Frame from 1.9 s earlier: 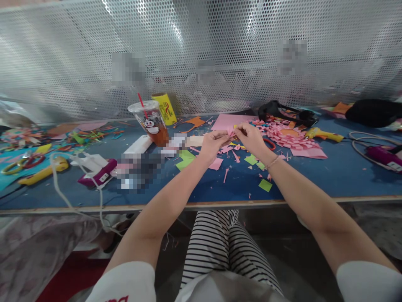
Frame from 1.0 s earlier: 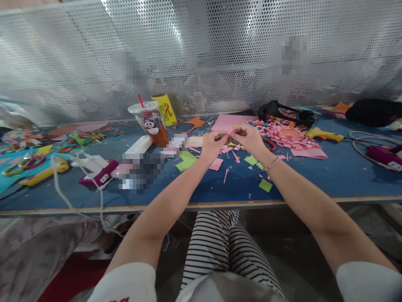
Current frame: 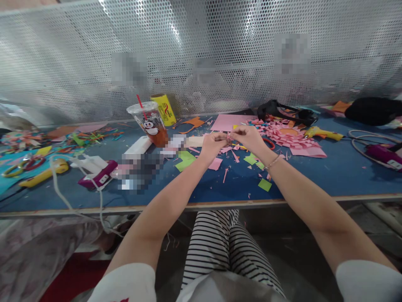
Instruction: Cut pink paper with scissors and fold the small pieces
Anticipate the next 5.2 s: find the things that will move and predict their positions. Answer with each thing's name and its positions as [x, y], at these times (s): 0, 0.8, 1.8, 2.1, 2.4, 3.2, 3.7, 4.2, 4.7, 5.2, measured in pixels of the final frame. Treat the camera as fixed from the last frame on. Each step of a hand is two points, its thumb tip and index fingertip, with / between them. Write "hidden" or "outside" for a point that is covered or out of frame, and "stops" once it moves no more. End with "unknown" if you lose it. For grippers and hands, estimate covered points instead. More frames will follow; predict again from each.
left hand: [232, 141]/[231, 138] [230, 138]/[227, 137] [229, 135]/[227, 132] [226, 134]/[224, 133] [227, 134]/[224, 134] [229, 135]/[226, 136] [230, 135]/[228, 137] [231, 138]/[227, 139] stops

